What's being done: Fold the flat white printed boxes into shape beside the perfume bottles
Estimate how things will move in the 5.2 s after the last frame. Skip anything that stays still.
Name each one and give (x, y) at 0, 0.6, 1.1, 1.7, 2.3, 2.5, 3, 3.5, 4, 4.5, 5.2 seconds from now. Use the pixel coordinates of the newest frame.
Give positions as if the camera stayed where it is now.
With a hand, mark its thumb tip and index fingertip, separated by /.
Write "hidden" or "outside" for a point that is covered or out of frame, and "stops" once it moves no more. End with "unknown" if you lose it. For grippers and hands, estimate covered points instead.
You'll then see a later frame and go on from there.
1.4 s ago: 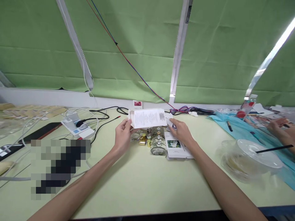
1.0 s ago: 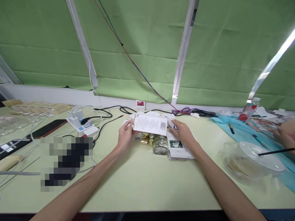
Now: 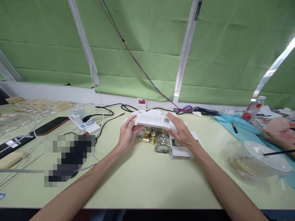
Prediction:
white carton with pink flower print: (153, 120) (153, 121) (150, 122) (147, 124) (148, 125) (146, 123) (150, 120) stops
left hand: (135, 119)/(137, 116) (137, 116)/(137, 114) (146, 125)/(147, 121) (141, 120)/(145, 121) (138, 118)/(149, 119) (141, 121)/(151, 126) (149, 126)/(138, 114) (157, 138)/(143, 112) (154, 134)/(146, 113) stops
right hand: (167, 129)/(165, 114) (167, 129)/(164, 116) (161, 132)/(160, 119) (155, 138)/(155, 122) (161, 133)/(155, 124) (162, 131)/(156, 123) (159, 133)/(159, 117) (159, 134)/(162, 116) (157, 138)/(161, 119) (157, 138)/(163, 122) (158, 136)/(160, 124)

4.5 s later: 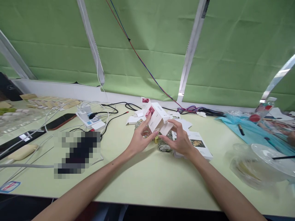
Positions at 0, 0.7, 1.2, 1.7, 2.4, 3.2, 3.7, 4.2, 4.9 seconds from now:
left hand: (158, 132)/(151, 112) (158, 132)/(151, 114) (159, 132)/(153, 114) (159, 133)/(153, 114) (158, 133)/(152, 115) (158, 134)/(154, 115) (157, 135)/(154, 116) (158, 136)/(156, 116) (159, 136)/(156, 117)
right hand: (161, 136)/(167, 121) (162, 134)/(165, 123) (167, 131)/(167, 124) (166, 131)/(166, 116) (165, 131)/(165, 117) (166, 130)/(169, 125) (167, 128)/(170, 125) stops

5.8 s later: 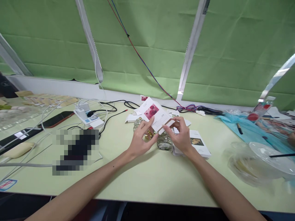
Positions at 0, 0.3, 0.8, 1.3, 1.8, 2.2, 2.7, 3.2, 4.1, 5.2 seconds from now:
left hand: (157, 134)/(156, 116) (157, 135)/(158, 118) (160, 136)/(158, 119) (152, 125)/(146, 111) (150, 121)/(155, 121) (153, 123)/(153, 118) (155, 126)/(154, 119) (155, 126)/(153, 119) (156, 127)/(153, 120) (156, 127)/(146, 113)
right hand: (164, 126)/(171, 122) (165, 126)/(171, 121) (165, 126)/(170, 122) (165, 127)/(170, 126) (163, 131)/(169, 129) (164, 128)/(170, 127) (165, 127)/(169, 125) (165, 126)/(169, 125) (164, 127)/(172, 123) (165, 126)/(168, 117)

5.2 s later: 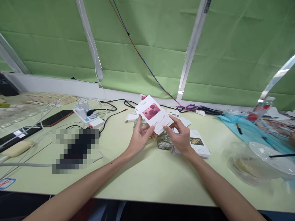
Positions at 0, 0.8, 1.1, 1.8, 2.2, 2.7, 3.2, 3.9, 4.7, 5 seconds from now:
left hand: (156, 126)/(146, 112) (156, 129)/(150, 111) (161, 133)/(149, 110) stops
right hand: (165, 125)/(168, 116) (164, 125)/(168, 121) (166, 125)/(167, 119) (171, 124)/(167, 114) stops

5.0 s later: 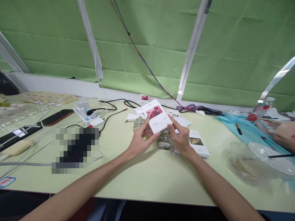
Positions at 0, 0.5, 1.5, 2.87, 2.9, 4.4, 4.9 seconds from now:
white carton with pink flower print: (157, 116) (157, 116) (157, 116) (152, 113) (152, 114) (146, 120) (151, 126)
plain white cardboard insert: (184, 122) (184, 122) (184, 122) (184, 122) (184, 122) (177, 123) (177, 123)
left hand: (160, 133)/(150, 112) (160, 133)/(151, 112) (160, 134)/(151, 112) (153, 124)/(148, 114) (153, 124)/(148, 114) (157, 132)/(135, 112) (159, 137)/(141, 116)
right hand: (169, 124)/(167, 115) (169, 124)/(167, 114) (169, 124)/(167, 115) (163, 129)/(166, 115) (162, 130)/(166, 115) (171, 124)/(177, 117) (173, 128)/(177, 118)

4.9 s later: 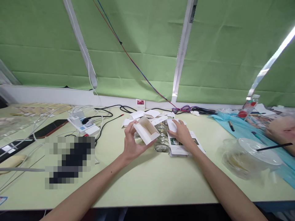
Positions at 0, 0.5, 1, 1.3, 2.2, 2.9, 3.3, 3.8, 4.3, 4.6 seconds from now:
white carton with pink flower print: (146, 130) (142, 126) (141, 124) (143, 124) (146, 125) (146, 123) (145, 126) (146, 128) (144, 131) (144, 132)
plain white cardboard insert: (173, 125) (173, 124) (174, 121) (175, 121) (173, 117) (169, 116) (162, 117) (156, 120) (151, 124) (151, 124)
left hand: (155, 141)/(136, 122) (153, 137)/(131, 119) (150, 133)/(133, 118) (147, 132)/(136, 119) (145, 134)/(145, 118) (142, 135)/(145, 121) (138, 130)/(144, 122) (141, 125)/(141, 120) (143, 126)/(140, 122) (143, 126)/(140, 123)
right hand: (169, 130)/(173, 120) (171, 128)/(173, 119) (173, 124)/(176, 116) (174, 123)/(178, 116) (170, 122)/(174, 113) (166, 123)/(170, 114) (162, 128)/(164, 117) (159, 135)/(159, 121) (157, 140)/(154, 126) (156, 141)/(154, 127)

